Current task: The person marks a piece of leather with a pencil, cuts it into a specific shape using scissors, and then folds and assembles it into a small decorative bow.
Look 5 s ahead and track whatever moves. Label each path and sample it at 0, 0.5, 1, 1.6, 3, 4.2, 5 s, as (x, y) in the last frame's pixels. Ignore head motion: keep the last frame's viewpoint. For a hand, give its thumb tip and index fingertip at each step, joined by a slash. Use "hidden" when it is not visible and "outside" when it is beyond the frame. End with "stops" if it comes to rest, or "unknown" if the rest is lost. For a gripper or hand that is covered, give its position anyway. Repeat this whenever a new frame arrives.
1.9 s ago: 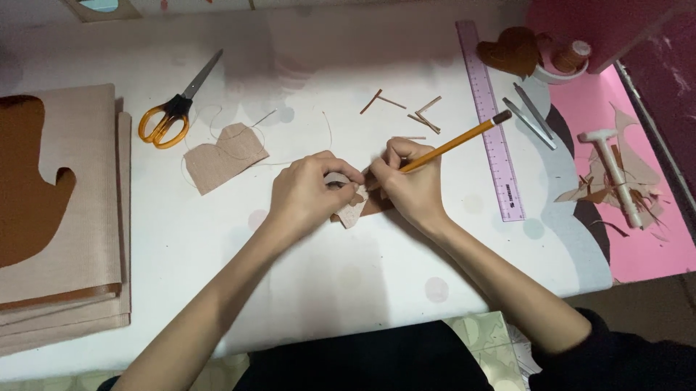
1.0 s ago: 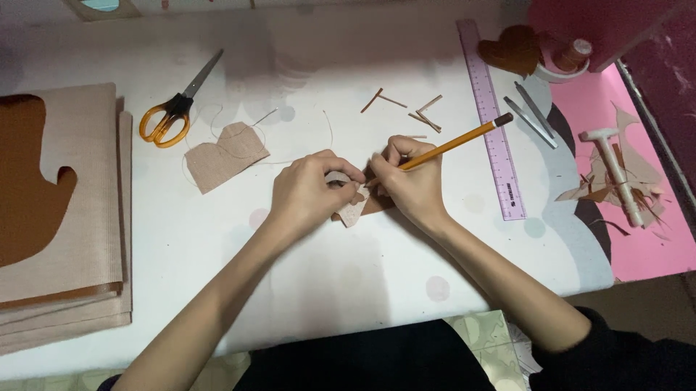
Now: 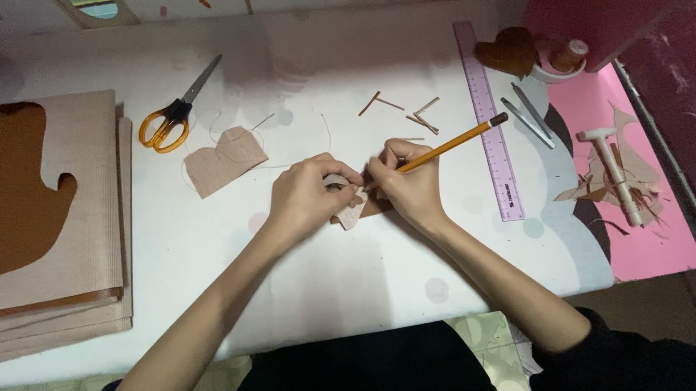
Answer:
orange pencil: (443, 149) (443, 146) (481, 119) (576, 137) (593, 152) stops
orange-handled scissors: (179, 108) (179, 108) (179, 108) (179, 108) (168, 109) (339, 140) (343, 135)
leather scrap with heart-shaped cutouts: (349, 204) (350, 203) (354, 199) (351, 190) (378, 65) (402, 58) (400, 76)
left hand: (350, 186)/(357, 182) (349, 186)/(358, 181) (348, 190)/(354, 161) (352, 172)/(355, 175) (169, 135)/(165, 143) (341, 175)/(346, 169) (338, 174)/(340, 164)
right hand: (373, 165)/(387, 181) (376, 166)/(385, 184) (427, 115)/(440, 132) (579, 147)/(587, 144) (351, 85)/(354, 91) (396, 66)/(398, 68) (374, 77)/(382, 81)

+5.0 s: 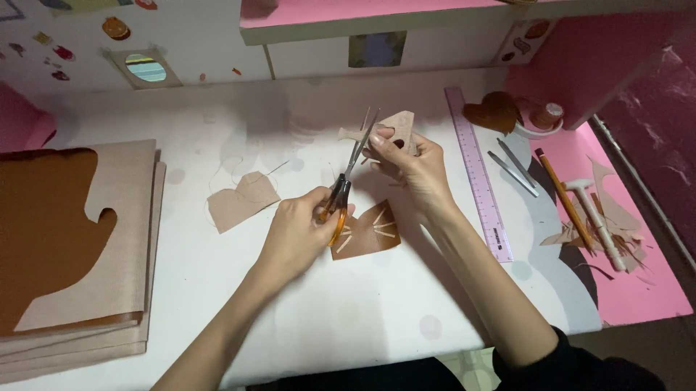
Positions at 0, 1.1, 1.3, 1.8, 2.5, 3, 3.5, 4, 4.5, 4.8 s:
leather scrap with heart-shaped cutouts: (394, 135) (388, 138) (389, 139) (390, 140) (393, 138) (370, 137) (369, 117) (393, 117) (377, 115) (377, 117)
left hand: (340, 215)/(342, 206) (337, 208)/(329, 191) (333, 208)/(326, 193) (330, 206)/(323, 189) (333, 207)/(328, 193) (349, 206)/(355, 207) (353, 203)/(367, 211) (343, 217)/(342, 201) (337, 210)/(328, 189) (339, 211)/(330, 188)
right hand: (372, 136)/(379, 138) (368, 139)/(375, 147) (370, 142)/(376, 148) (365, 142)/(373, 143) (368, 142)/(373, 139) (356, 154)/(359, 133) (352, 166)/(358, 135) (378, 134)/(378, 139) (365, 147)/(366, 142) (366, 149)/(365, 142)

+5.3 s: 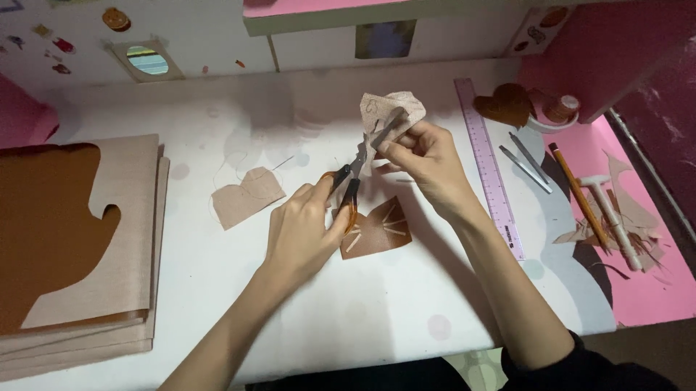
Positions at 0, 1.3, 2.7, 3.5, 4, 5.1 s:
leather scrap with heart-shaped cutouts: (387, 115) (377, 113) (359, 126) (342, 134) (349, 143) (310, 173)
left hand: (346, 207)/(332, 183) (341, 202)/(332, 182) (346, 212)/(348, 195) (341, 205)/(333, 179) stops
right hand: (382, 148)/(379, 137) (380, 145)/(387, 133) (375, 141)/(373, 141) (369, 149)/(367, 146) (376, 146)/(373, 146) (382, 140)/(378, 143)

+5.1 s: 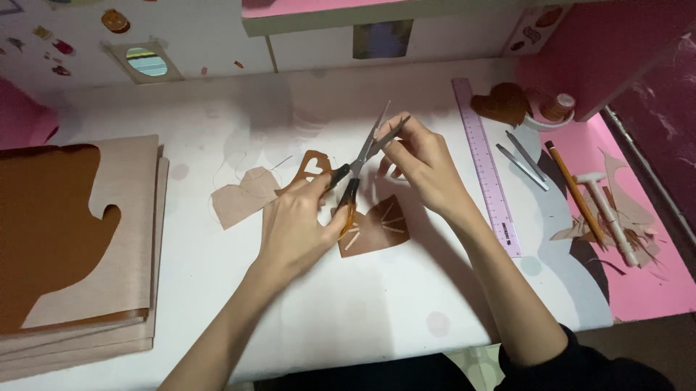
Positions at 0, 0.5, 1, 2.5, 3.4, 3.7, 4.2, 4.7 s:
right hand: (382, 139)/(377, 142) (383, 143)/(376, 141) (383, 146)/(378, 143) (380, 138)/(377, 148) (384, 137)/(379, 152) (383, 136)/(380, 151) (368, 146)/(371, 147) (366, 149)/(364, 146)

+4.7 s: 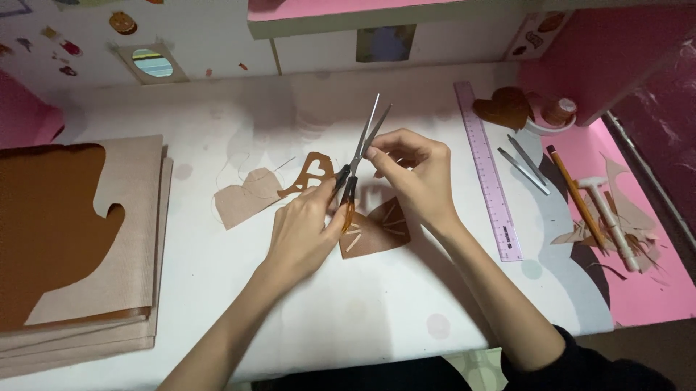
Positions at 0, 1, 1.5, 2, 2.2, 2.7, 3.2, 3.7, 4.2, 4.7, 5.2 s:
right hand: (367, 152)/(366, 148) (372, 152)/(370, 150) (370, 154)/(373, 145) (376, 145)/(374, 151) (382, 143)/(379, 149) (381, 141)/(380, 148) (382, 138)/(381, 147) (379, 141)/(379, 148) (379, 139)/(378, 148) (381, 144)/(378, 148) (380, 145)/(380, 150)

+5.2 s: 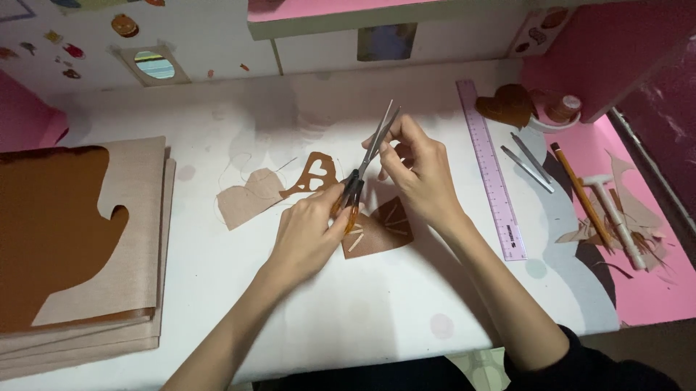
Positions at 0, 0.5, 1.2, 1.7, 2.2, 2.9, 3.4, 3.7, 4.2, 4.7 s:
orange-handled scissors: (359, 176) (315, 165) (305, 159) (305, 157) (341, 172) (352, 174) (351, 175) (351, 174) (328, 157) (179, 140)
tiny leather piece: (372, 143) (353, 168) (338, 180) (337, 179) (370, 140) (381, 136) (380, 137) (379, 136) (382, 130) (403, 118)
left hand: (346, 208)/(344, 191) (341, 182)/(334, 176) (339, 184)/(324, 176) (339, 186)/(332, 176) (346, 207)/(348, 199) (341, 209)/(336, 199) (339, 203)/(337, 197) (337, 202)/(336, 191) (323, 188)/(319, 171) (189, 162)/(187, 168)
right hand: (382, 144)/(381, 149) (362, 159)/(359, 167) (349, 183)/(336, 185) (347, 185)/(338, 185) (370, 143)/(368, 140) (381, 135)/(379, 130) (379, 135)/(376, 130) (378, 135)/(376, 132) (385, 131)/(383, 130) (403, 122)/(402, 120)

